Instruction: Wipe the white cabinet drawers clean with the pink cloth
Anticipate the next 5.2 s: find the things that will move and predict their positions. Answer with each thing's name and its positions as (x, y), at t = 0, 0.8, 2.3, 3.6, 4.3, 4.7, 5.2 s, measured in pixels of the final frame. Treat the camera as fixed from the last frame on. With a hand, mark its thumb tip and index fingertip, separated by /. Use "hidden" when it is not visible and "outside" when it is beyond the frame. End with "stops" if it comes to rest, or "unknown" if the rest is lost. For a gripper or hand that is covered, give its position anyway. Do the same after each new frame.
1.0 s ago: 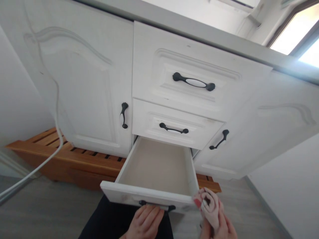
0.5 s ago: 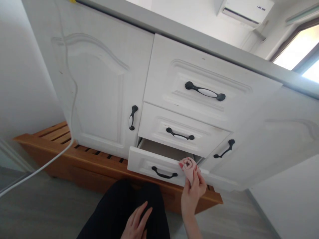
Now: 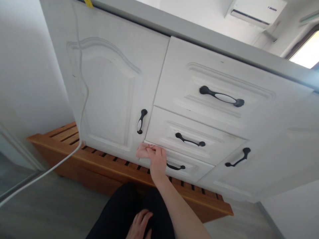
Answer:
pink cloth: (145, 151) (191, 166) (162, 163) (139, 150) (153, 175) (188, 178) (179, 184)
left hand: (146, 230)/(152, 216) (145, 225)/(150, 214) (146, 222)/(150, 214) stops
right hand: (151, 154)/(147, 149) (201, 170)/(195, 161) (173, 168)/(167, 158) (146, 152)/(141, 148) (158, 173)/(154, 170) (197, 180)/(190, 173) (188, 187)/(182, 182)

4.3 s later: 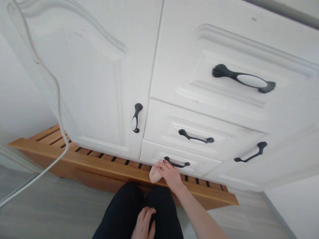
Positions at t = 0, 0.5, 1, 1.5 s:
pink cloth: (156, 173) (193, 175) (184, 180) (197, 212)
right hand: (161, 172)/(156, 168) (203, 176)/(195, 169) (193, 183)/(187, 177) (200, 224)/(197, 213)

